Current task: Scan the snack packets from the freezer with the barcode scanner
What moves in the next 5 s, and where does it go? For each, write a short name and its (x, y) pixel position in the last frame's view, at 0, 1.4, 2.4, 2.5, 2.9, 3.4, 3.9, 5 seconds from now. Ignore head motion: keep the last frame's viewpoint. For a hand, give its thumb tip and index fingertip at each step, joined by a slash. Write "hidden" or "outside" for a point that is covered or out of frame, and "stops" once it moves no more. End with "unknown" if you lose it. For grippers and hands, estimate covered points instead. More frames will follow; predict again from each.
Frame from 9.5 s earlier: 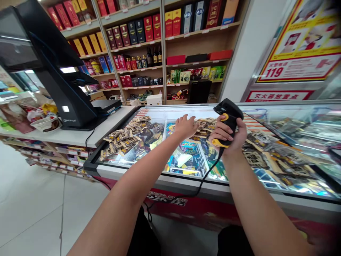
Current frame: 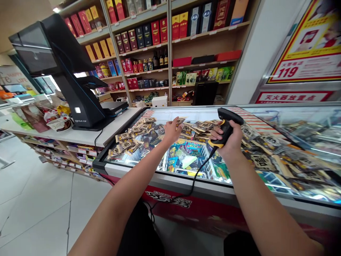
black and yellow barcode scanner: (227, 125) (220, 126) (192, 142) (193, 142) (202, 134) (221, 126) (219, 127) (209, 130)
tan and black snack packet: hidden (131, 144) (160, 129) (161, 129) (163, 128) (195, 125) hidden hidden
left hand: (180, 125)/(179, 118) (132, 143)/(132, 138) (156, 126)/(161, 124) (156, 126)/(160, 124) (160, 126)/(164, 123) (197, 124)/(191, 120) (156, 134)/(153, 128) (135, 121)/(138, 123)
right hand: (227, 120)/(222, 124) (223, 120)/(215, 124) (188, 137)/(187, 144) (187, 137)/(187, 144) (199, 129)/(198, 136) (222, 121)/(216, 125) (218, 122)/(213, 125) (206, 125)/(202, 129)

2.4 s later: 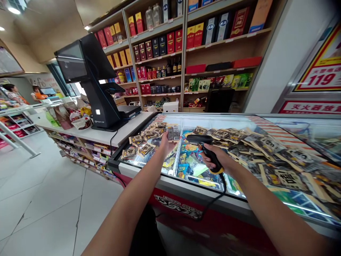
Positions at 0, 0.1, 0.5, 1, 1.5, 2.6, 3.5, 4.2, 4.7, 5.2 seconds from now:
black and yellow barcode scanner: (207, 149) (208, 150) (218, 142) (240, 135) (238, 136) (226, 138) (208, 149) (274, 133) (263, 132) (243, 137)
tan and black snack packet: (173, 134) (173, 134) (175, 133) (209, 133) hidden hidden hidden hidden hidden hidden
tan and black snack packet: hidden hidden hidden hidden hidden (152, 121) (175, 131) (211, 127) (213, 133) hidden
left hand: (168, 131)/(173, 129) (168, 131)/(173, 129) (172, 131)/(177, 128) (211, 131)/(205, 127) (169, 139)/(165, 132) (149, 125)/(151, 127) (176, 134)/(172, 135) (205, 127)/(205, 131) (211, 133)/(207, 133) (163, 139)/(165, 132)
right hand: (202, 144)/(201, 151) (202, 144)/(201, 152) (215, 137)/(213, 144) (241, 130)/(234, 134) (237, 131)/(231, 134) (223, 134)/(218, 137) (203, 143)/(202, 149) (292, 137)/(278, 132) (277, 135)/(263, 131) (250, 132)/(237, 136)

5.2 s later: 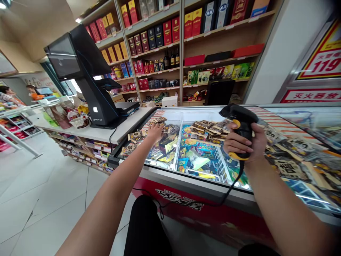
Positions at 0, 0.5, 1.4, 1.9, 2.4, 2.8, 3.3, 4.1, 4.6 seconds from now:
black and yellow barcode scanner: (242, 128) (223, 131) (206, 142) (268, 124) (258, 125) (252, 126) (230, 132) (210, 138) (211, 139)
tan and black snack packet: (159, 127) (167, 119) (171, 127) (201, 118) (207, 127) hidden hidden hidden hidden
tan and black snack packet: hidden hidden hidden hidden hidden hidden (166, 123) (177, 129) (177, 130)
left hand: (162, 134)/(164, 127) (163, 120)/(167, 123) (166, 125)/(170, 127) (197, 120)/(199, 121) (204, 122)/(199, 124) (167, 132)/(166, 128) (166, 124)/(167, 124) (173, 127)/(178, 125) (174, 126)/(178, 127)
right hand: (249, 123)/(237, 127) (221, 127)/(214, 132) (201, 137)/(201, 144) (284, 125)/(266, 127) (272, 122)/(250, 127) (260, 123)/(245, 128) (230, 127)/(221, 133) (206, 135)/(203, 141) (207, 135)/(203, 141)

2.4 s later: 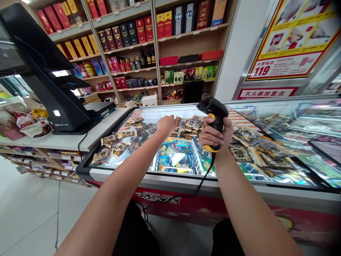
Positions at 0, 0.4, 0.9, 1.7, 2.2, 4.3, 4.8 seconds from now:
black and yellow barcode scanner: (215, 120) (211, 121) (195, 128) (179, 135) (180, 135) (198, 125) (160, 130)
tan and black snack packet: hidden hidden (142, 123) (153, 129) (153, 129) hidden hidden
tan and black snack packet: hidden hidden hidden hidden hidden (113, 134) (141, 125)
left hand: (177, 119)/(173, 121) (144, 132)/(143, 129) (141, 124)/(144, 124) (149, 126)/(154, 125) (149, 126)/(154, 126) (112, 135)/(116, 131) (143, 127)/(143, 123)
right hand: (224, 116)/(210, 122) (216, 118)/(206, 123) (195, 124)/(188, 130) (176, 132)/(174, 138) (176, 132)/(175, 139) (197, 122)/(187, 130) (155, 128)/(159, 131)

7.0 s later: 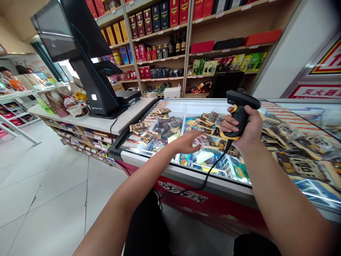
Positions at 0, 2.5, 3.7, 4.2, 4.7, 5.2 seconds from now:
black and yellow barcode scanner: (240, 112) (227, 118) (215, 124) (205, 129) stops
tan and black snack packet: hidden (139, 127) (138, 127) (175, 114) (179, 120) (180, 120)
left hand: (202, 146)/(210, 140) (180, 117)/(184, 115) (141, 126)/(140, 122) (172, 113)/(179, 112) (175, 117)/(180, 116) (175, 118)/(180, 116)
right hand: (240, 106)/(234, 111) (229, 112)/(219, 119) (216, 117)/(208, 123) (200, 124)/(201, 131) (200, 123)/(201, 130) (202, 122)/(201, 129)

